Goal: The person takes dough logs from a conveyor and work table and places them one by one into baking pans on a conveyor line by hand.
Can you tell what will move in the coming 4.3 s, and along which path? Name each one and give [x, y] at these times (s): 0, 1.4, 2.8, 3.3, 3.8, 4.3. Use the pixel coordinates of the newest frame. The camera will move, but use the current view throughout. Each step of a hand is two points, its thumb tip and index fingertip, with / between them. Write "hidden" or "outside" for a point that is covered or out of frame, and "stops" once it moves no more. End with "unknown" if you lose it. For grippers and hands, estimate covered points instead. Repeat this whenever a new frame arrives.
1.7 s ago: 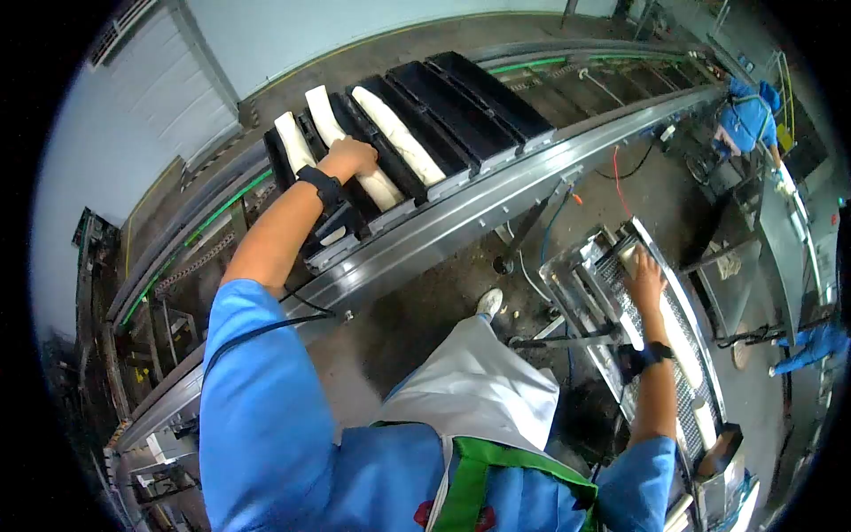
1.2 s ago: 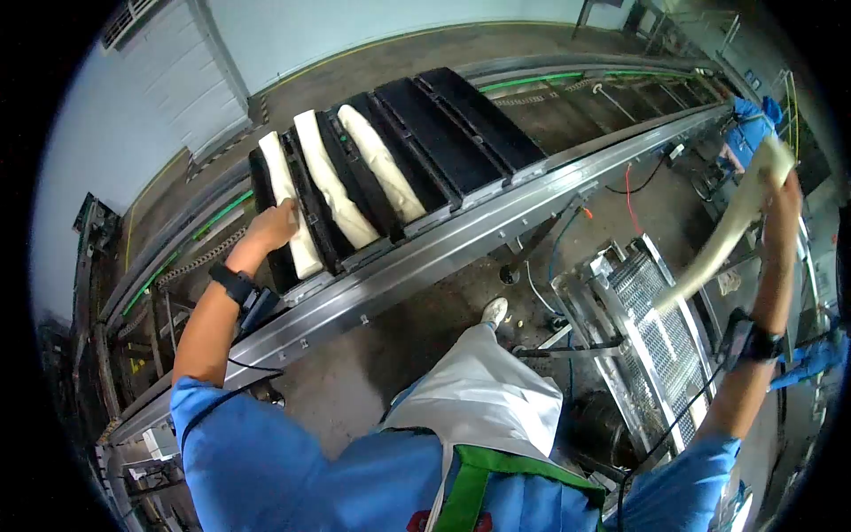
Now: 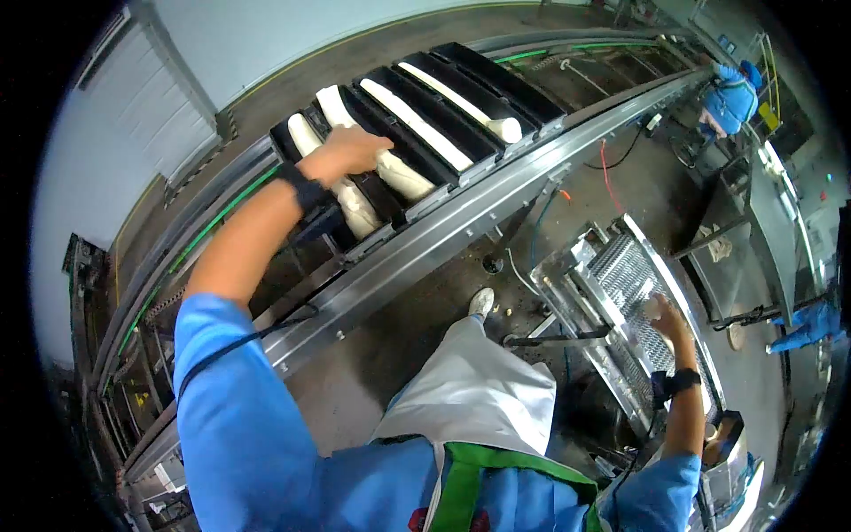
dough log: [459, 101] [446, 116] hidden hidden hidden hidden
dough log: [662, 332] [486, 98] hidden hidden hidden hidden
dough log: hidden hidden [745, 460] [665, 512] [676, 504] [676, 504]
left hand: [373, 160]/[381, 147] [463, 132]/[455, 127] [643, 280]/[640, 268] [652, 329]/[667, 310] [665, 323]/[675, 308] [663, 324]/[670, 309]
right hand: [651, 321]/[656, 293] [557, 155]/[558, 134] [743, 472]/[762, 467] [628, 526]/[651, 527] [636, 521]/[649, 526] [641, 521]/[651, 527]

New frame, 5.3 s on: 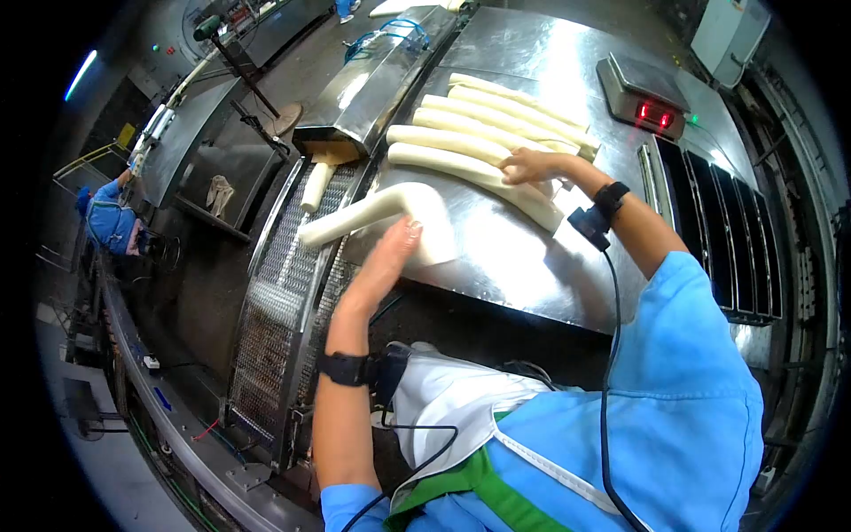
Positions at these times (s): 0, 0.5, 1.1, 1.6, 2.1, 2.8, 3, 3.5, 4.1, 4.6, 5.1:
dough log: [479, 174] [457, 161] stops
dough log: [396, 202] [456, 191] [456, 191] [434, 217] [413, 221] [455, 165] stops
dough log: [316, 186] [316, 186] [316, 186] [316, 186] [316, 186] [316, 186] [274, 339] [250, 385] [475, 204] [462, 187] [423, 205]
dough log: [521, 100] [519, 102] [458, 16] [516, 97] stops
dough log: hidden hidden hidden hidden [349, 175] [349, 175] [349, 175] [349, 175] [349, 175] [284, 282] [261, 294]
left hand: [410, 235]/[397, 220] [353, 322]/[350, 310] [313, 367]/[310, 355] [326, 374]/[320, 360] [314, 365]/[306, 351] [264, 424]/[241, 421] [258, 426]/[234, 419] [239, 424]/[243, 419] [394, 293]/[366, 266] [276, 373]/[254, 363] [246, 348]/[233, 338]
right hand: [505, 183]/[506, 164] [574, 140]/[580, 145] [473, 15]/[463, 13] [515, 253]/[515, 228] [419, 247]/[388, 240] [468, 222]/[446, 208] [511, 230]/[484, 217] [509, 220]/[480, 201] [498, 245]/[473, 221] [485, 207]/[462, 200] [350, 288]/[312, 256]

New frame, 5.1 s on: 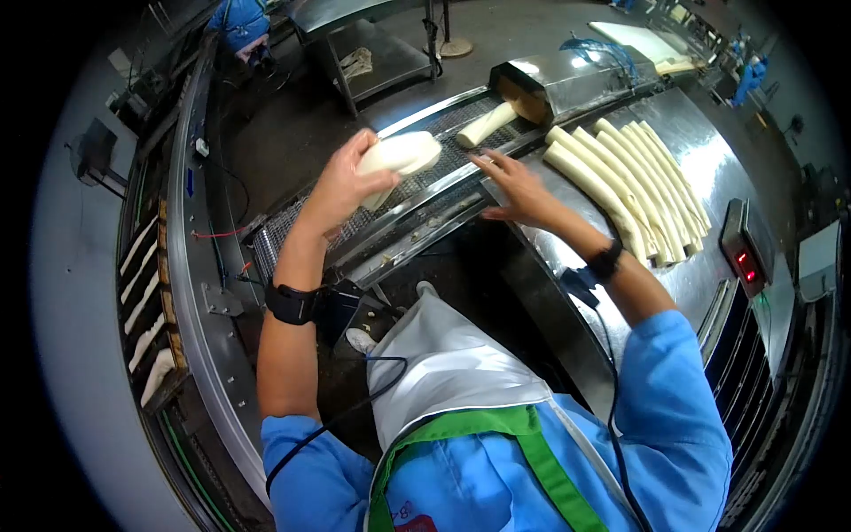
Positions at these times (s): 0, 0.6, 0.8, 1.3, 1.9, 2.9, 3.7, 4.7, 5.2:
dough log: [396, 157] [588, 232] [611, 223] [589, 189] [581, 183] [562, 161] [562, 161] [593, 195] [412, 99]
dough log: [485, 125] [485, 125] [485, 125] [485, 125] [485, 125] [306, 168] [99, 157] [124, 297] [124, 297]
dough log: hidden hidden hidden hidden [474, 91] [474, 91] [474, 91] [349, 146] [105, 227]
left hand: [401, 178]/[387, 161] [488, 134]/[495, 150] [457, 158]/[465, 167] [231, 265]/[220, 255] [182, 364]/[170, 359] [291, 211]/[283, 210] [104, 152]/[111, 154] [336, 160]/[336, 163] [95, 227]/[107, 214]
right hand: [491, 210]/[483, 160] [620, 234]/[623, 233] [620, 244]/[624, 235] [591, 192]/[596, 193] [589, 193]/[597, 196] [588, 198]/[595, 199] [593, 214]/[599, 207] [597, 248]/[604, 235] [415, 101]/[429, 104]

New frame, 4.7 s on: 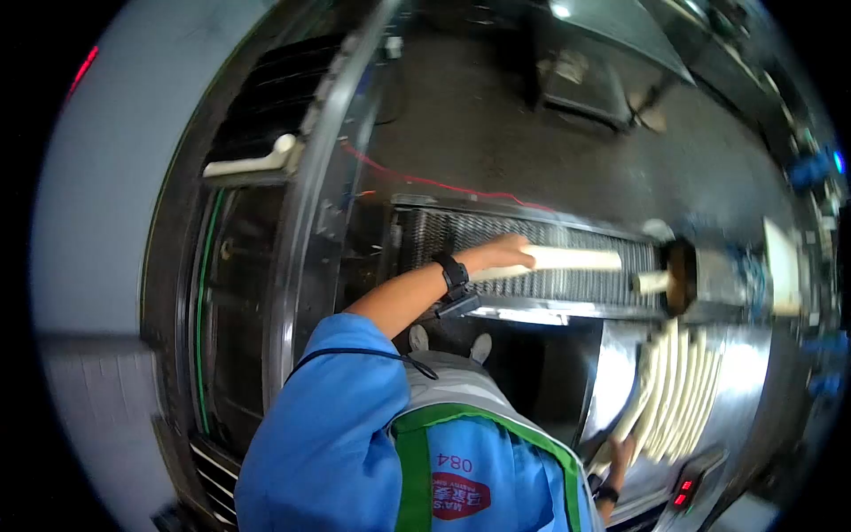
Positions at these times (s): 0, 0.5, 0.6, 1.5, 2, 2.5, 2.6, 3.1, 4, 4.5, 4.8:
dough log: [641, 403] [624, 319] [587, 257] [243, 189] [243, 189] [238, 193] [239, 197] [236, 200] [228, 236] [243, 177] [245, 160]
dough log: [253, 164] [253, 164] [253, 164] [209, 270] [195, 234] stops
dough log: [548, 259] [279, 157] [230, 155] [229, 223] [225, 216] [206, 197] stops
dough log: [652, 282] [652, 282] [652, 282] [652, 282] [578, 215] [549, 170] [538, 137] [265, 10] [253, 133] stops
dough log: hidden hidden hidden hidden hidden hidden hidden hidden [572, 121] [553, 118] [474, 28]
left hand: [532, 266]/[526, 256] [263, 141]/[283, 124] [213, 150]/[229, 137] [230, 273]/[212, 258] [248, 220]/[241, 213] [241, 189]/[240, 193] [246, 190]/[239, 196] [228, 185]/[219, 195] [246, 225]/[237, 233] [274, 162]/[254, 161] [318, 115]/[310, 108]
right hand: [611, 434]/[622, 427] [626, 335]/[627, 321] [596, 280]/[600, 253] [359, 174]/[351, 154] [617, 236]/[615, 203] [581, 167]/[577, 153] [557, 129]/[555, 122] [271, 9]/[274, 17] [547, 106]/[541, 92] [583, 125]/[581, 114] [490, 35]/[488, 37]

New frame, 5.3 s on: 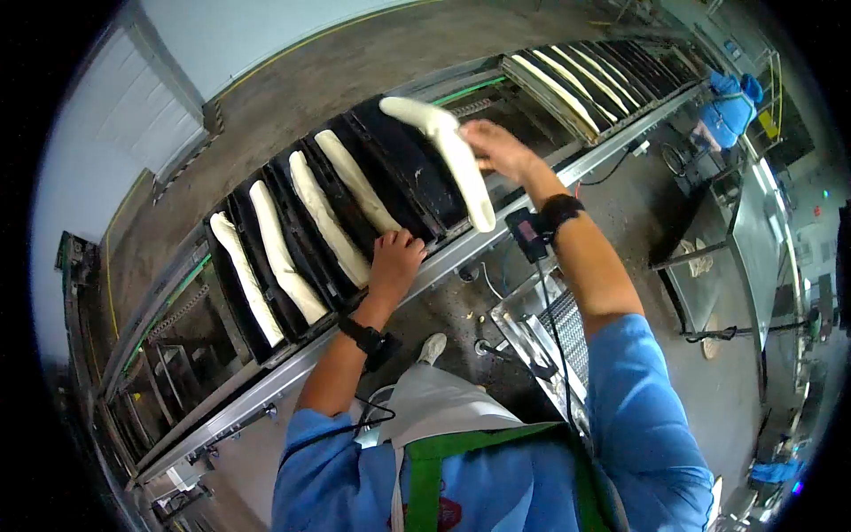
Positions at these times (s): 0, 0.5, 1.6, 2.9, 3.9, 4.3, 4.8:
dough log: hidden hidden hidden [615, 515] [670, 458] [755, 285] [647, 84]
dough log: hidden hidden hidden [607, 508] [668, 452] [756, 271] [628, 86]
dough log: [449, 146] [406, 164] [254, 182] stops
dough log: hidden hidden [650, 398] [656, 331] [611, 86] [604, 91] [604, 91]
left hand: [423, 252]/[418, 246] [425, 249]/[421, 243] [607, 345]/[621, 332] [642, 323]/[635, 312] [634, 124]/[628, 125] [633, 148]/[632, 141] [621, 135]/[621, 125]
right hand: [463, 134]/[461, 138] [434, 207]/[436, 181] [634, 428]/[647, 420] [570, 521]/[580, 527] [677, 435]/[675, 441] [780, 299]/[770, 307] [680, 116]/[683, 116]

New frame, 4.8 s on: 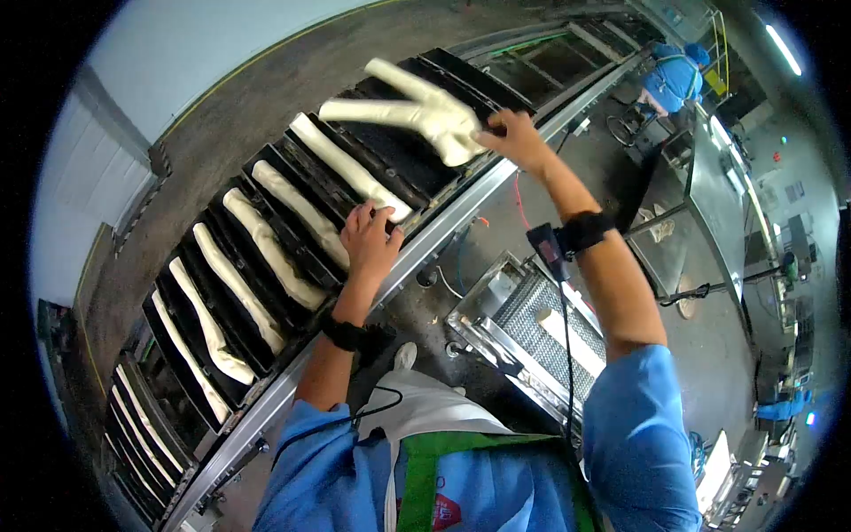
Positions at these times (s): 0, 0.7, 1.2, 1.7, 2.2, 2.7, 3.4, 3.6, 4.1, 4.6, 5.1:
dough log: [425, 96] [423, 129] [423, 129] [423, 129] [421, 132] [425, 136] [425, 136] [425, 136] [425, 136] hidden hidden
dough log: [399, 116] [384, 158] [384, 158] [384, 158] [384, 158] [384, 158] [384, 158] [384, 158] [384, 158] hidden hidden
dough log: [348, 168] [357, 174] [342, 189] [346, 190] [360, 180] [360, 180] [360, 180] [360, 180] [360, 180] hidden hidden
dough log: [572, 342] [573, 279] [569, 60] [450, 112] [450, 112] [450, 112] [432, 119] [432, 122] [430, 131] [430, 131] hidden
dough log: hidden hidden hidden [639, 245] [651, 243] [676, 110] [476, 113] [476, 113] [471, 106] [468, 121] hidden
left hand: [395, 229]/[390, 211] [379, 191]/[367, 194] [333, 172]/[319, 164] [342, 178]/[331, 168] [445, 148]/[435, 143] [487, 128]/[478, 124] [482, 157]/[474, 153] [474, 149]/[468, 143] [498, 138]/[482, 125] [486, 129]/[472, 126] [634, 156]/[639, 149]
right hand: [479, 142]/[492, 127] [604, 315]/[607, 297] [595, 76]/[581, 69] [587, 139]/[584, 135] [632, 248]/[634, 232] [672, 122]/[672, 111] [550, 133]/[541, 130] [573, 137]/[565, 134] [601, 145]/[596, 142] [637, 159]/[632, 150] [665, 202]/[666, 194]

